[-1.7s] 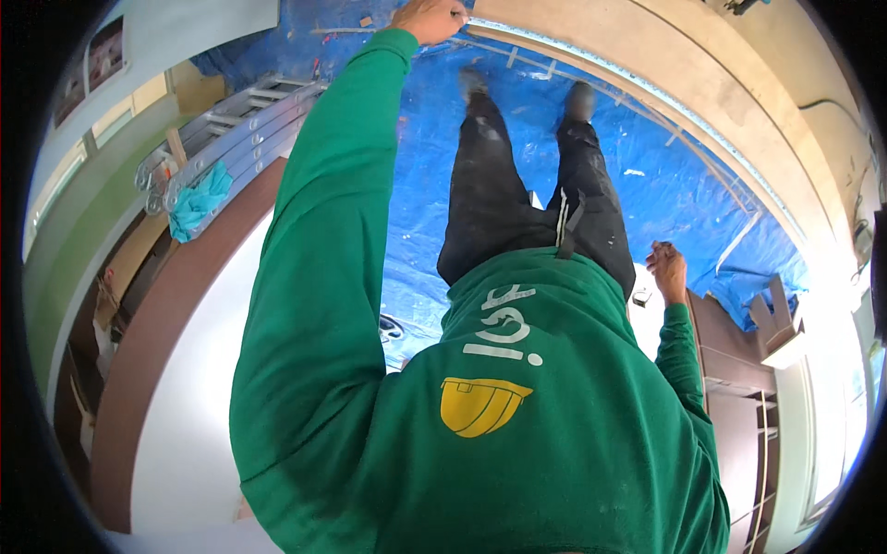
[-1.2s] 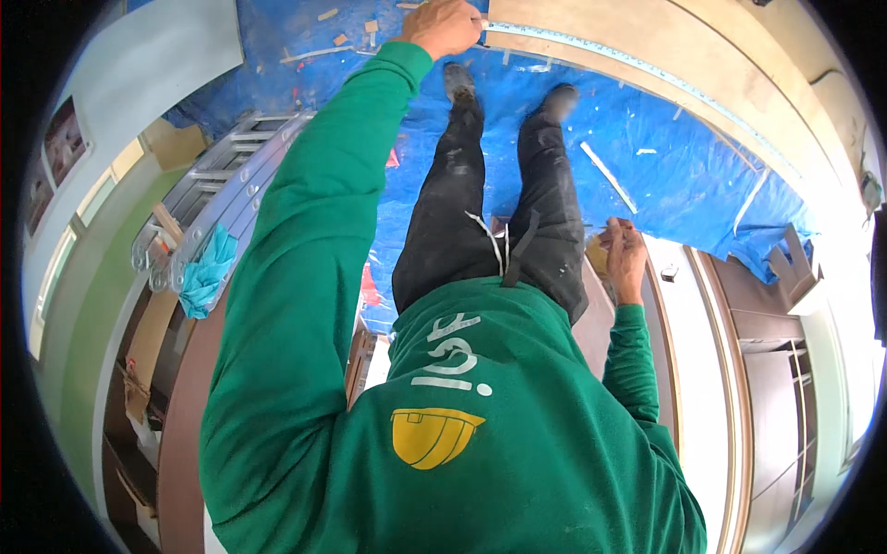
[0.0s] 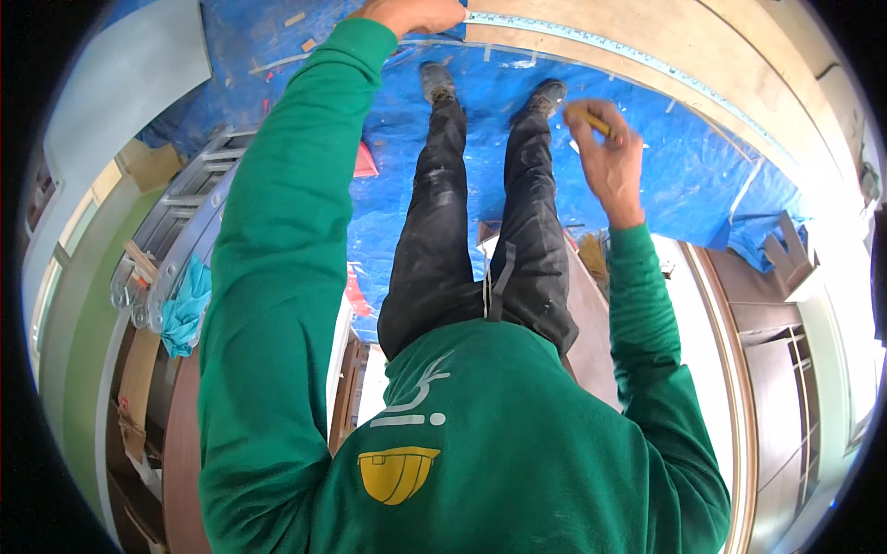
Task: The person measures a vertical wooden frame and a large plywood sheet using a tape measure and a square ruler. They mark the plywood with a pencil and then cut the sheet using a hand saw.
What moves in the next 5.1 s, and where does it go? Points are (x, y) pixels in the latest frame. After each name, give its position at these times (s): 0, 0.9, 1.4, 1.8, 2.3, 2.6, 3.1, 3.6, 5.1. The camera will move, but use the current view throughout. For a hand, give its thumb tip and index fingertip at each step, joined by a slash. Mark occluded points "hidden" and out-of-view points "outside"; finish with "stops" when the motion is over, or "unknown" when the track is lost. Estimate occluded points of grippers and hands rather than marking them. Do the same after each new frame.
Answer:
yellow and black tape measure: (455, 17) (431, 23) (427, 24) (423, 24) stops
yellow pencil: (593, 122) (559, 20) stops
right hand: (577, 114)/(578, 110) (538, 14)/(539, 16) (543, 13)/(544, 14) (538, 12)/(539, 14) stops

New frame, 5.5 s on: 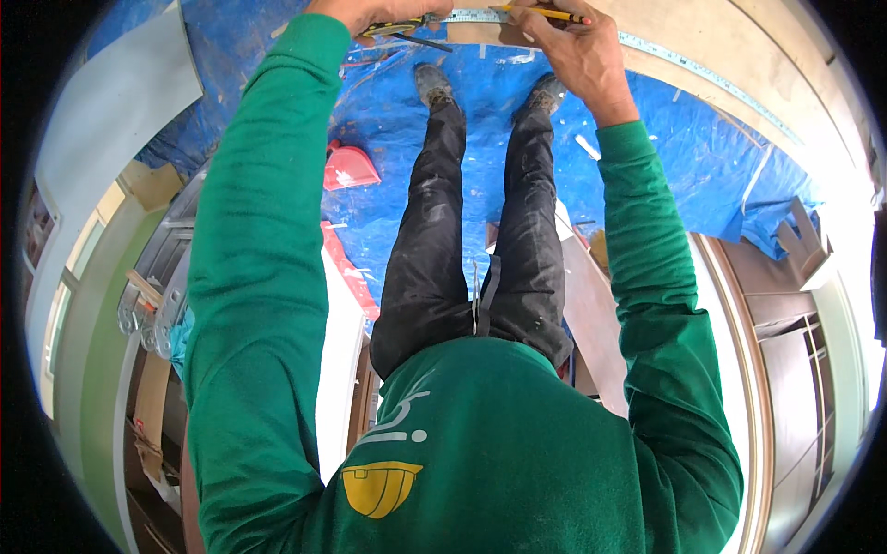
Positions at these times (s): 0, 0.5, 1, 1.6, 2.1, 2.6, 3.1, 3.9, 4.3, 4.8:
yellow and black tape measure: (398, 25) (401, 24) (440, 92) (443, 224) (610, 184) (767, 153) (815, 252) (854, 239) hidden hidden
yellow pencil: (543, 12) (548, 14) hidden hidden hidden hidden hidden (851, 262) (874, 234) hidden
left hand: (429, 18)/(417, 13) (431, 12)/(418, 13) (452, 89)/(435, 93) (451, 213)/(433, 206) (602, 173)/(575, 167) (748, 157)/(728, 124) (802, 259)/(797, 228) (849, 254)/(844, 223) unknown
right hand: (518, 5)/(520, 9) (522, 5)/(524, 10) (606, 141)/(583, 136) (800, 226)/(797, 214) (822, 241)/(819, 230) (796, 297)/(794, 285) (810, 277)/(805, 267) (857, 263)/(847, 252) (859, 235)/(854, 231) unknown

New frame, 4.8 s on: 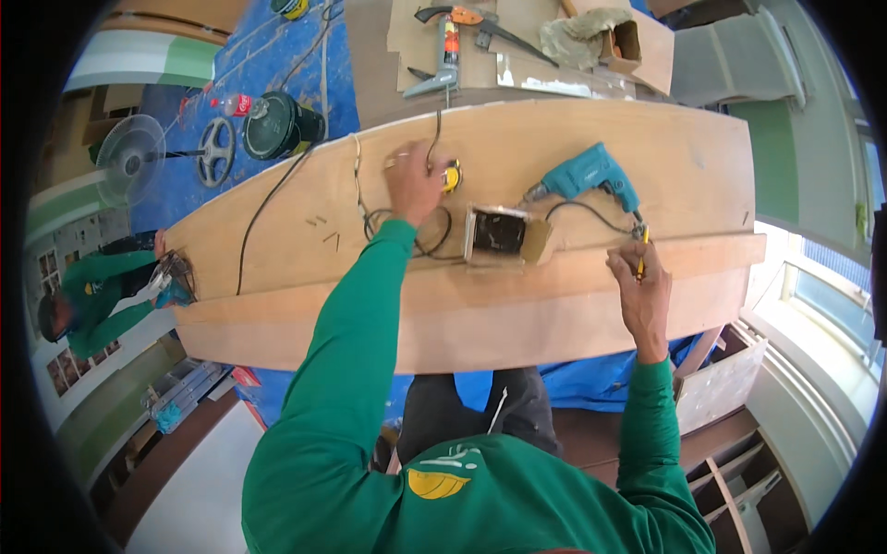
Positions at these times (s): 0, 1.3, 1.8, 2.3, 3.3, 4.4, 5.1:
yellow pencil: (643, 252) hidden hidden (642, 87) (317, 429) (226, 358) (176, 325)
metal try square: (486, 33) (486, 33) (522, 70) (583, 148) (301, 445) (218, 393) (203, 337)
left hand: (443, 160)/(426, 141) (390, 149)/(378, 135) (407, 143)/(395, 129) (405, 139)/(388, 128) (308, 459)/(313, 453) (224, 406)/(226, 402) (208, 345)/(210, 347)
right hand: (619, 256)/(623, 255) (512, 44)/(522, 39) (518, 15)/(513, 10) (631, 131)/(619, 107) (320, 439)/(340, 441) (234, 373)/(239, 367) (186, 338)/(186, 332)

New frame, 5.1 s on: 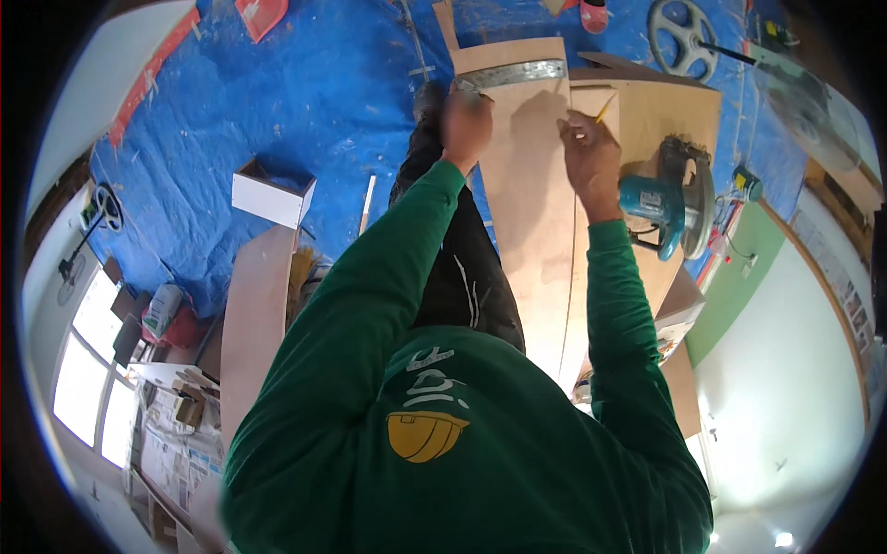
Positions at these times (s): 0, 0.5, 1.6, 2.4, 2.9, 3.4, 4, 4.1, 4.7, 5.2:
yellow pencil: (603, 112) (581, 70) (575, 78) (579, 79) (579, 79) (576, 76) (577, 76) (577, 76) (565, 88) (518, 68)
left hand: (487, 96)/(466, 74) (495, 113)/(474, 95) (480, 116)/(476, 110) (472, 93)/(478, 96) (478, 93)/(480, 92) (489, 85)/(482, 83) stops
right hand: (563, 125)/(569, 115) (560, 91)/(564, 63) (554, 89)/(558, 68) (555, 85)/(559, 63) (555, 87)/(559, 66) (553, 86)/(559, 66) (557, 83)/(560, 60) (557, 83)/(561, 60) (556, 93)/(561, 69) (519, 71)/(513, 62)

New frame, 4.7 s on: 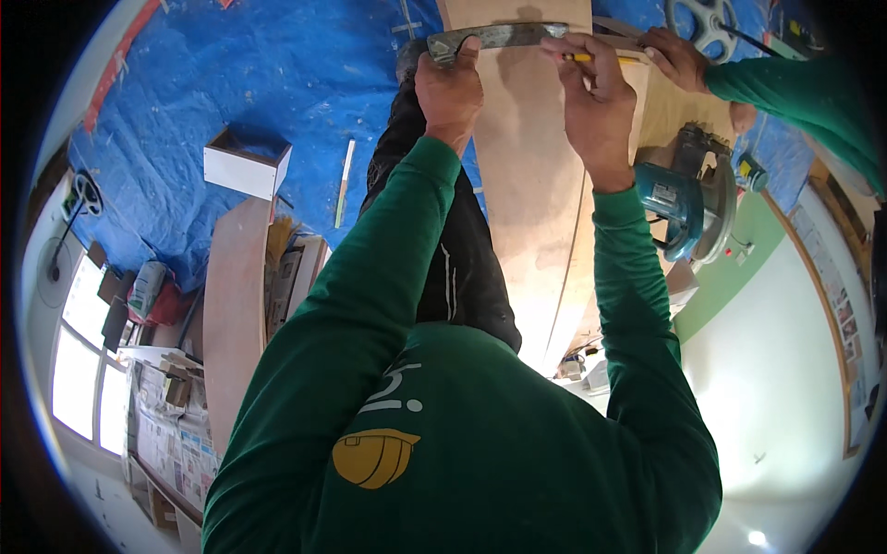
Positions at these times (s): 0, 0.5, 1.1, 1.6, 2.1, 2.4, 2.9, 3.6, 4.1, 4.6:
yellow pencil: (574, 57) (515, 28) (497, 28) (532, 27) (492, 23) (543, 23) (574, 138) (569, 133) (533, 50) (528, 94)
metal try square: (488, 36) (474, 42) (470, 42) (486, 41) (473, 43) (484, 42) (487, 38) (488, 35) (485, 44) (482, 42)
right hand: (562, 61)/(570, 33) (516, 31)/(509, 21) (492, 33)/(494, 24) (525, 30)/(528, 22) (493, 25)/(489, 17) (540, 25)/(539, 19) (564, 137)/(563, 125) (566, 134)/(574, 131) (532, 43)/(545, 46) (532, 37)/(546, 40)

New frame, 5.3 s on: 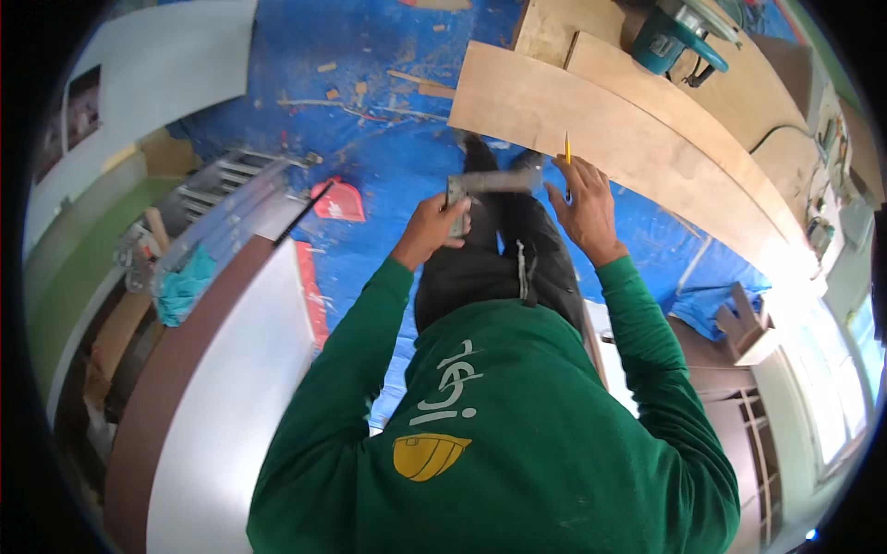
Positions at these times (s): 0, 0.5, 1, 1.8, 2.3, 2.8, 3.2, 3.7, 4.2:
yellow pencil: (567, 150) (517, 193) (503, 179) (563, 55) (545, 28) (534, 22) stops
metal try square: (482, 184) (480, 188) (495, 130) (507, 96) (514, 59) (503, 68) stops
left hand: (469, 201)/(471, 206) (471, 204)/(465, 214) (490, 152)/(494, 155) (504, 103)/(510, 117) (510, 88)/(497, 79) (553, 131)/(510, 104) (549, 125)/(506, 98) unknown
right hand: (552, 183)/(559, 161) (502, 236)/(509, 203) (493, 192)/(497, 169) (567, 75)/(562, 61) (547, 61)/(544, 43) (530, 58)/(534, 39) (532, 53)/(527, 33) (525, 59)/(528, 42) (525, 59)/(528, 42)

